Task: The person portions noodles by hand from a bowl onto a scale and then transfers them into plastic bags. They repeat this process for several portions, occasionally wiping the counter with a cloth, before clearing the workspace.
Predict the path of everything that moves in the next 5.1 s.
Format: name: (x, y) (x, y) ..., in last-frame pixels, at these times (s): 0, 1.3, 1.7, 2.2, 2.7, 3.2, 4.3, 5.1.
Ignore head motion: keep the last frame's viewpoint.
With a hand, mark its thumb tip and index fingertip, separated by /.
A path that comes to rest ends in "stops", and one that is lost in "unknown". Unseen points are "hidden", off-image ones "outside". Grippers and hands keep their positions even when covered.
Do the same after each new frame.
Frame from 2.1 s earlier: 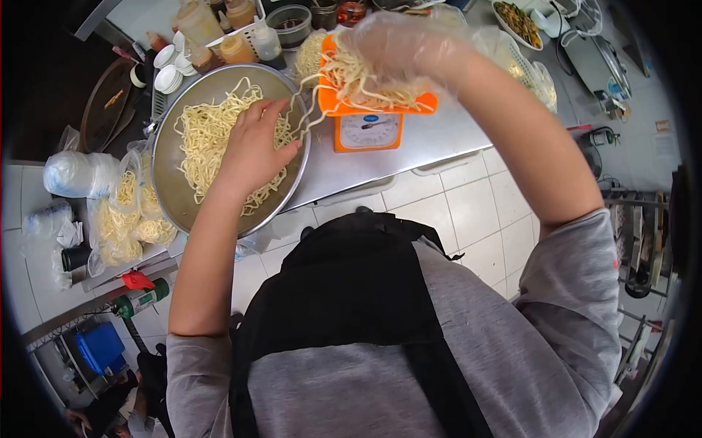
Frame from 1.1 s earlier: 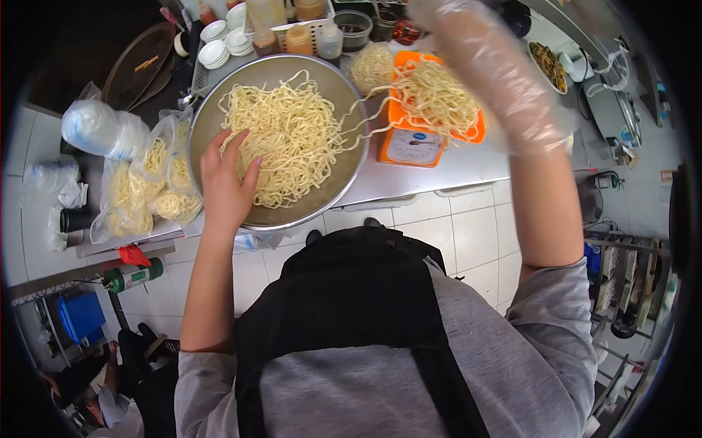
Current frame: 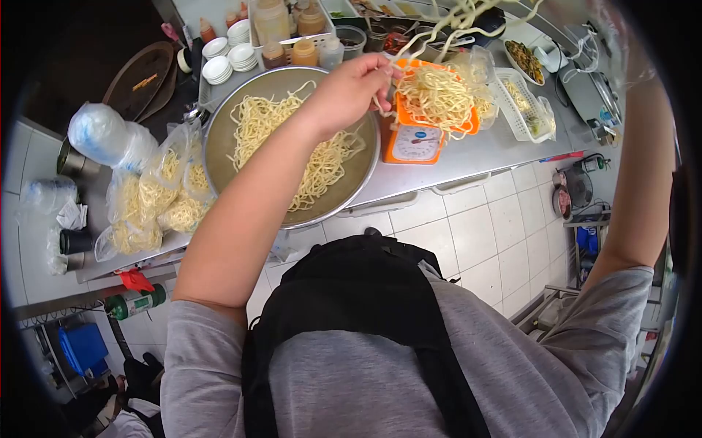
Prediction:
clear plastic bag: hidden hidden hidden hidden (83, 113) (53, 102) (281, 130) (334, 128)
left hand: (393, 69)/(400, 73) (422, 71)/(419, 66) (354, 62)/(358, 42) (88, 146)/(82, 131) (86, 85)/(85, 83) unknown

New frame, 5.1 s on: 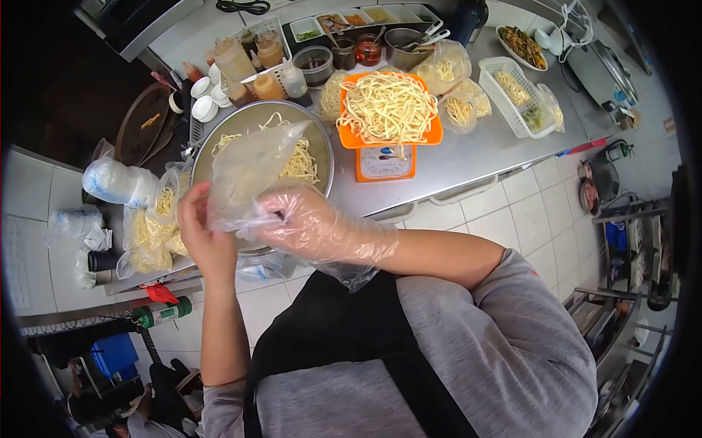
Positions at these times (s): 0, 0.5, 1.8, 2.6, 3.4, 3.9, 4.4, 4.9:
portion of yellow noodles: (387, 107) (387, 107) (408, 80) (409, 56) (387, 106) (402, 111) (407, 110) (392, 110)
clear plastic bag: (252, 175) (285, 183) (385, 57) (404, 62) (385, 107) (395, 102) (397, 98) (386, 99)
left hand: (230, 208)/(206, 183) (251, 219)/(241, 182) (378, 96)/(398, 58) (407, 79)/(404, 19) (362, 74)/(375, 75) (365, 90)/(377, 83) (359, 76)/(374, 64) (345, 70)/(369, 53)
right hand: (258, 222)/(278, 216) (302, 198)/(298, 165) (409, 63)/(400, 54) (408, 62)/(412, 59) (391, 111)/(385, 74) (386, 52)/(384, 57) (400, 44)/(394, 45) (418, 151)/(417, 131)

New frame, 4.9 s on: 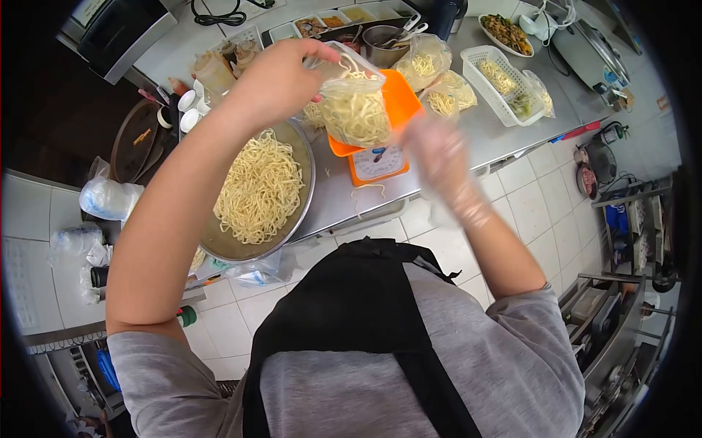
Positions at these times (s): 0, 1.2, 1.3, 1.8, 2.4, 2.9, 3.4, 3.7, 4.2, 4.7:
portion of yellow noodles: (355, 113) (366, 100) (395, 88) (553, 105) (563, 108) (558, 71) hidden hidden hidden hidden
clear plastic bag: (353, 101) (373, 80) (403, 67) (552, 90) (565, 93) (558, 70) hidden hidden hidden hidden
portion of yellow noodles: hidden hidden hidden hidden hidden hidden hidden (250, 179) (227, 176) (162, 101)
left hand: (308, 77)/(333, 57) (379, 48)/(382, 5) (421, 35)/outside (547, 87)/(538, 53) (566, 80)/(567, 59) (555, 65)/(561, 53) (282, 232)/(277, 215) (230, 251)/(202, 245) (210, 249)/(164, 247) (220, 205)/(194, 178)
right hand: (390, 150)/(390, 129) (408, 1)/(406, 5) (449, 4)/(445, 4) (562, 99)/(563, 82) (575, 103)/(573, 101) (562, 77)/(563, 78) (464, 86)/(462, 76) (269, 195)/(250, 150) (214, 168)/(219, 142) (139, 79)/(157, 57)

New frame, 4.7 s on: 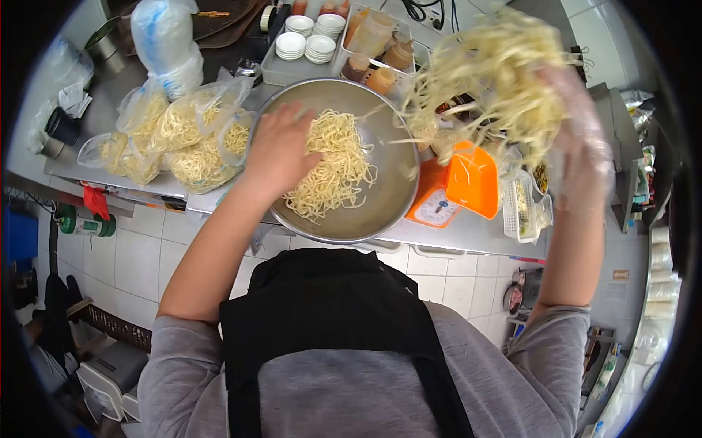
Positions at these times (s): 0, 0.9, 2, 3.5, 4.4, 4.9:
portion of yellow noodles: (494, 82) (445, 89) (608, 111) (479, 188) (480, 191) (471, 189)
left hand: (318, 157)/(311, 109) (388, 144)/(361, 67) (431, 148)/(430, 141) (337, 231)/(349, 205) (191, 265)/(182, 241) (215, 247)/(204, 219)
right hand: (555, 97)/(531, 69) (479, 60)/(492, 48) unknown

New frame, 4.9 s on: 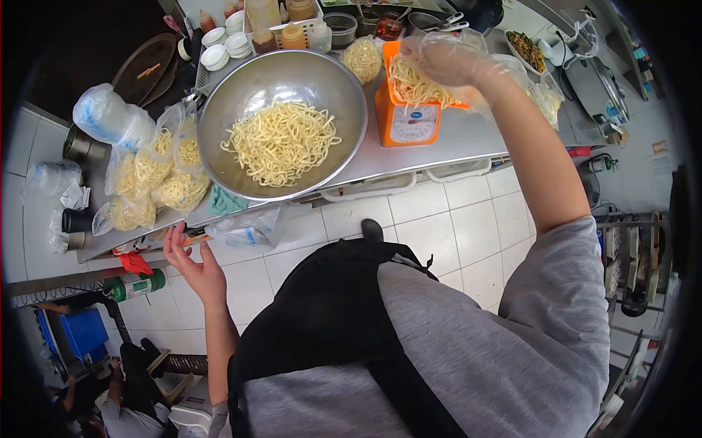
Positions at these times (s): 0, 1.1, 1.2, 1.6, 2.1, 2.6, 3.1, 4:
portion of yellow noodles: (417, 82) (415, 71) (415, 71) (415, 71) (415, 71) (425, 78) (446, 74) (445, 77)
small handful of yellow noodles: hidden (265, 59) (255, 8) outside hidden hidden hidden hidden
left hand: (201, 244)/(181, 225) (228, 164)/(192, 140) (234, 123)/(192, 91) (265, 48)/(267, 40) (257, 150)/(265, 118) (351, 120)/(358, 105) (379, 148)/(373, 130) (420, 69)/(422, 51)
right hand: (410, 56)/(410, 44) (284, 51)/(292, 41) outside outside outside (441, 73)/(432, 51) (455, 58)/(443, 38) (444, 56)/(439, 43)

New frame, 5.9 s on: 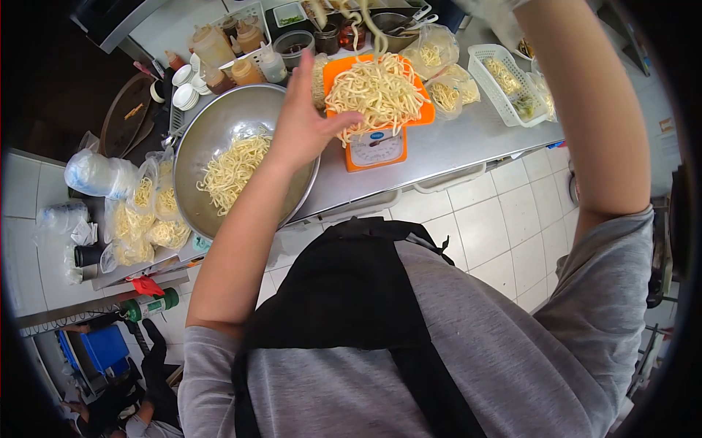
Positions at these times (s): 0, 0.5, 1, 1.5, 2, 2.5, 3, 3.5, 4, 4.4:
portion of yellow noodles: (375, 94) (375, 94) (375, 94) (375, 94) (375, 94) (375, 94) (375, 94) (375, 94) (375, 94) (358, 96)
clear plastic bag: hidden hidden hidden (72, 161) (205, 172) (228, 142) (245, 130) (297, 123) (341, 128) (320, 45)

